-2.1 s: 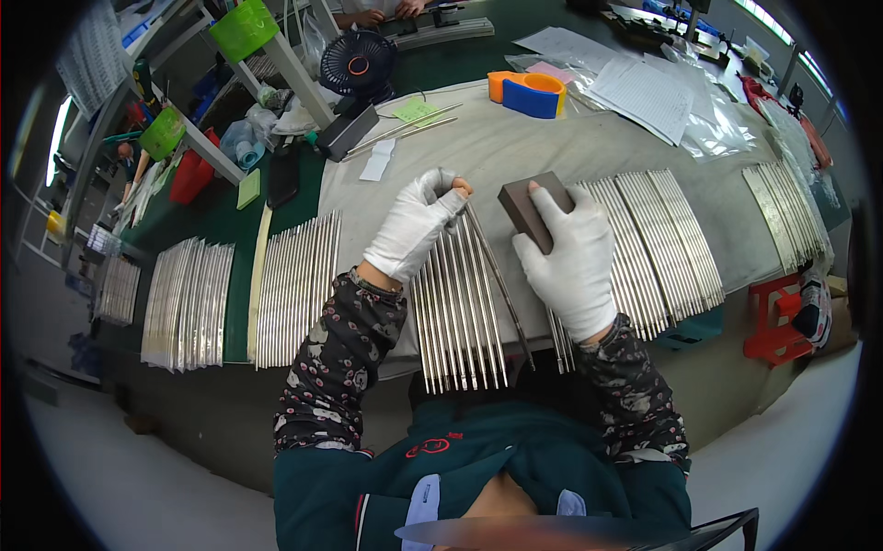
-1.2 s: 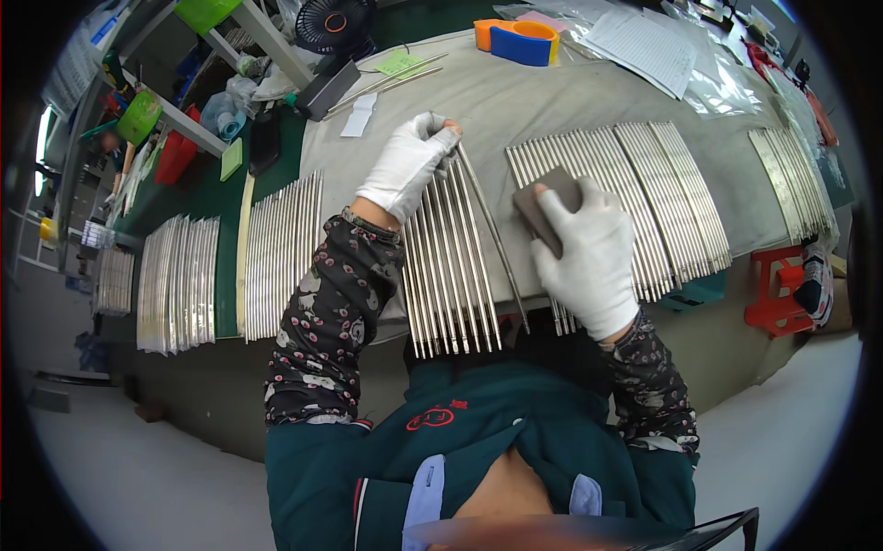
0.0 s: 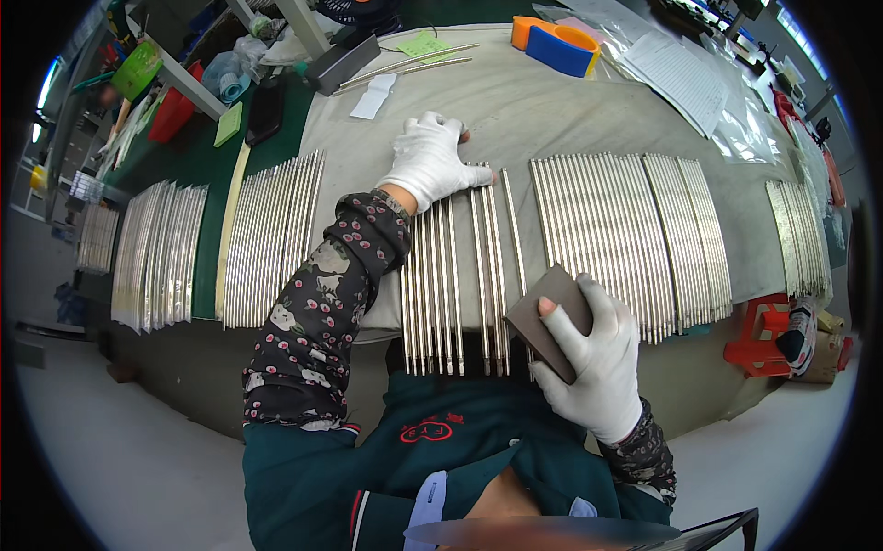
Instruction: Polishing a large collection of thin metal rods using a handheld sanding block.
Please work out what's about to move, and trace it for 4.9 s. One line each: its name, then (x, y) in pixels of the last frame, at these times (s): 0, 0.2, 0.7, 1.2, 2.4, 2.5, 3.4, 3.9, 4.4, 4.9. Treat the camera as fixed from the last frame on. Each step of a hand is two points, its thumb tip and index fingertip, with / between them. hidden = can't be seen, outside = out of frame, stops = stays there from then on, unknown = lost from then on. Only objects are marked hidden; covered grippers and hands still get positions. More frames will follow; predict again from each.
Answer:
dark sanding block: (552, 321) (555, 319) (549, 323) (550, 307) (500, 298) (501, 294) (532, 210) (536, 203) (542, 215) (556, 226)
thin metal rod: hidden hidden hidden (485, 272) (484, 256) (493, 244) (511, 248) (505, 262) (500, 258) (501, 255)
left hand: (487, 181)/(459, 140) (486, 180)/(455, 138) (477, 180)/(449, 137) (476, 180)/(460, 161) (473, 157)/(460, 142) (479, 138)/(473, 127) (474, 122)/(469, 121) (474, 127)/(470, 122) (465, 122)/(462, 119) (463, 120)/(459, 118)
right hand: (542, 365)/(543, 305) (546, 364)/(550, 306) (541, 368)/(543, 307) (547, 344)/(546, 290) (498, 356)/(497, 285) (503, 351)/(500, 281) (514, 246)/(536, 188) (516, 239)/(540, 179) (525, 253)/(547, 192) (530, 259)/(553, 201)

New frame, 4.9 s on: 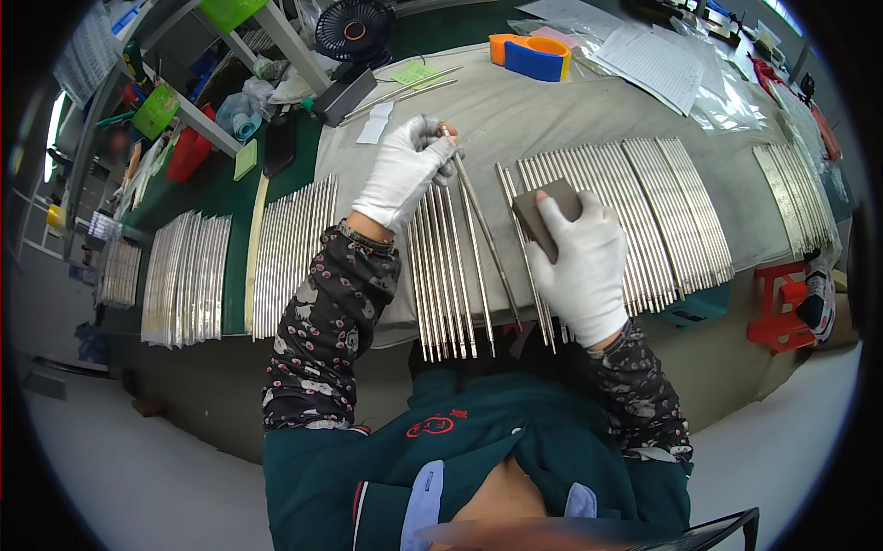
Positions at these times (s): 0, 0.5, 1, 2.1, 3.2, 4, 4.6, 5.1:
dark sanding block: (548, 216) (557, 218) (558, 229) (569, 234) (658, 250) (650, 246) (631, 252) (561, 306)
bunch of thin metal rods: (441, 273) (441, 273) (441, 273) (441, 273) (447, 268) (459, 266) stops
left hand: (453, 136)/(450, 135) (458, 133)/(454, 136) (453, 134)/(449, 136) (445, 128)/(445, 135) (539, 331)/(540, 249) (535, 378)/(576, 309) (516, 355)/(541, 276) (481, 190)/(484, 160)
right hand: (530, 250)/(540, 193) (546, 247)/(554, 193) (549, 259)/(559, 209) (563, 270)/(567, 215) (647, 289)/(668, 220) (644, 283)/(661, 217) (624, 297)/(641, 224) (550, 377)/(554, 280)

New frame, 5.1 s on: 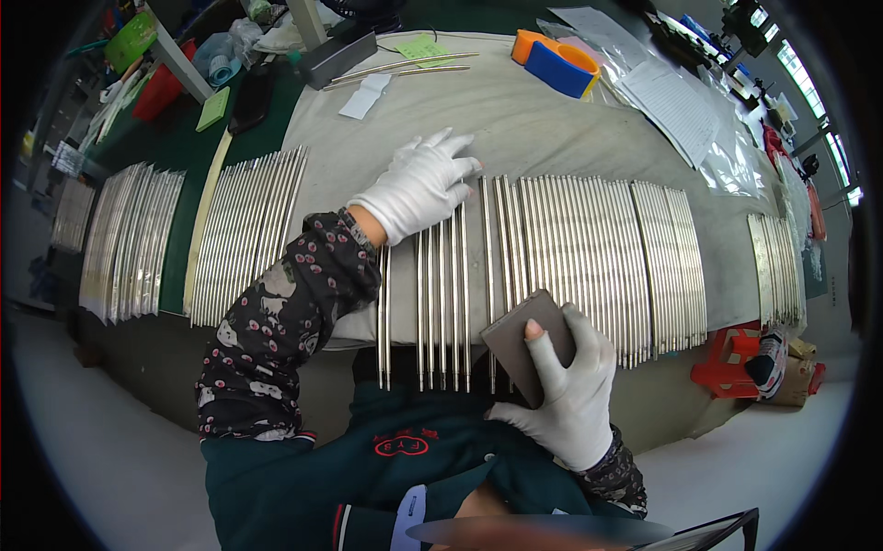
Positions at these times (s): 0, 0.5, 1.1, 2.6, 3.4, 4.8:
dark sanding block: (530, 344) (511, 344) (512, 343) (570, 211) (573, 213) (569, 229)
thin metal rod: (490, 281) (490, 281) (490, 267) (508, 291) (506, 288) (500, 291)
left hand: (465, 194)/(475, 161) (465, 190)/(473, 172) (468, 153)/(471, 152) (500, 167)/(486, 176) (502, 157)/(486, 167) (499, 159)/(475, 170)
right hand: (503, 409)/(533, 321) (500, 393)/(510, 328) (510, 375)/(513, 326) (545, 235)/(584, 182) (553, 238)/(588, 187) (554, 255)/(580, 207)

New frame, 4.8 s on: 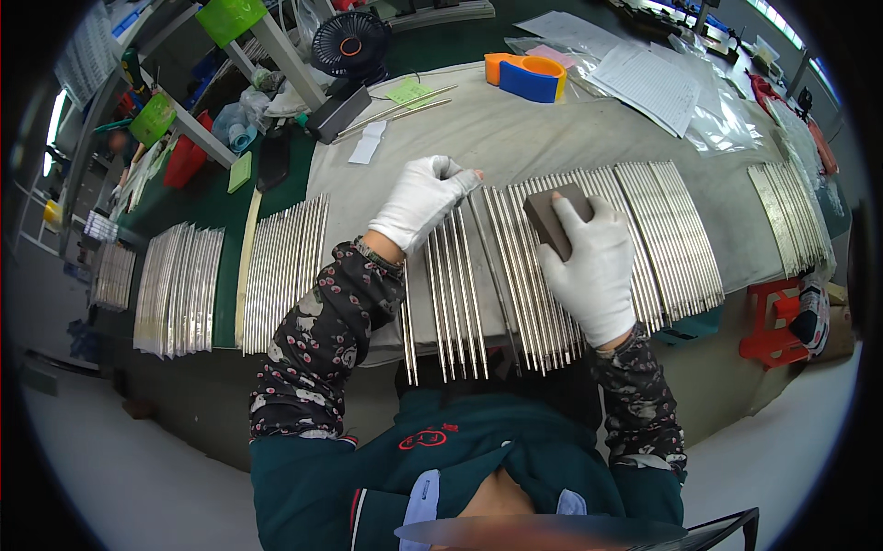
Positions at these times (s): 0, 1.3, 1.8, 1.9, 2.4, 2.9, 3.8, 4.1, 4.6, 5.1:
dark sanding block: (559, 219) (619, 270) (629, 273) (634, 272) (624, 276) (651, 278) (679, 277) (678, 279) (667, 281) (664, 282)
bunch of thin metal rods: (448, 292) (477, 282) (479, 279) (480, 280) (458, 283) (456, 284) (480, 281) stops
left hand: (483, 171)/(467, 186) (518, 380)/(538, 303) (536, 390)/(545, 320) (536, 389)/(544, 320) (496, 402)/(504, 323) (518, 396)/(520, 321) (526, 417)/(554, 336) (536, 396)/(564, 329) (548, 391)/(572, 332) (531, 408)/(567, 326)
right hand: (551, 246)/(564, 197) (622, 315)/(637, 241) (631, 315)/(648, 245) (633, 316)/(650, 246) (627, 318)/(642, 249) (645, 319)/(666, 252) (667, 314)/(689, 254) (668, 316)/(689, 257) (658, 319)/(681, 258) (656, 320)/(678, 258)

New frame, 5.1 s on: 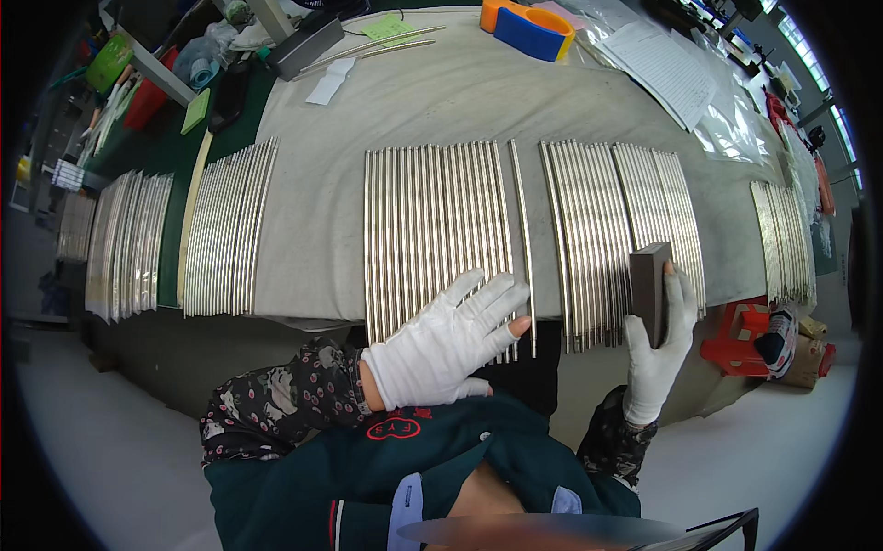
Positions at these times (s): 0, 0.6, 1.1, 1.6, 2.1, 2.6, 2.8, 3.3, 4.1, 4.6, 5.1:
dark sanding block: (650, 292) (651, 289) (686, 300) (698, 299) (723, 274) (739, 238) (736, 240) (740, 247) stops
bunch of thin metal rods: (441, 249) (416, 252) (410, 247) (452, 247) (449, 245) (449, 245) (456, 248) (479, 246) (523, 244) stops
left hand: (484, 397)/(533, 318) (449, 398)/(493, 316) (599, 342)/(642, 282) (507, 362)/(551, 281) (572, 383)/(626, 325) (620, 336)/(656, 284) (566, 356)/(603, 289) (510, 380)/(557, 307) (574, 364)/(614, 296) (592, 360)/(626, 294) (585, 362)/(622, 294)
right hand: (631, 325)/(668, 266) (632, 322)/(666, 264) (661, 328)/(700, 280) (676, 325)/(711, 279) (707, 288)/(733, 257) (725, 241)/(747, 230) (726, 245)/(748, 237) (610, 308)/(636, 233) (645, 298)/(671, 236) (671, 288)/(678, 236) (663, 289)/(663, 240)

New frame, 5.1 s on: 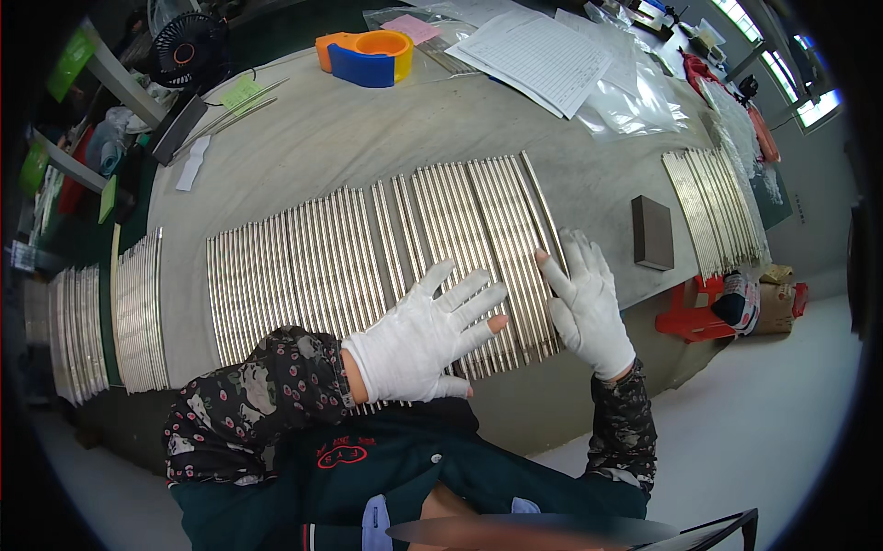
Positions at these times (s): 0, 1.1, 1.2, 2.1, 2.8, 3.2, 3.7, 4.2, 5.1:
dark sanding block: (653, 231) (653, 231) (653, 231) (653, 231) (652, 232) (587, 222) (578, 229) (571, 233) (597, 234)
thin metal rod: hidden hidden hidden (521, 256) (575, 266) (561, 261) stops
left hand: (469, 395)/(499, 319) (464, 236)/(481, 185) (461, 188)/(467, 152) (498, 129)/(495, 137) (558, 162)/(549, 167) (549, 163)/(542, 165) stops
right hand: (556, 300)/(545, 249) (527, 376)/(532, 311) (531, 379)/(533, 320) (527, 357)/(536, 326) (627, 257)/(672, 233) (568, 257)/(588, 211) (565, 259)/(587, 215) (552, 269)/(569, 225) (577, 265)/(597, 225)

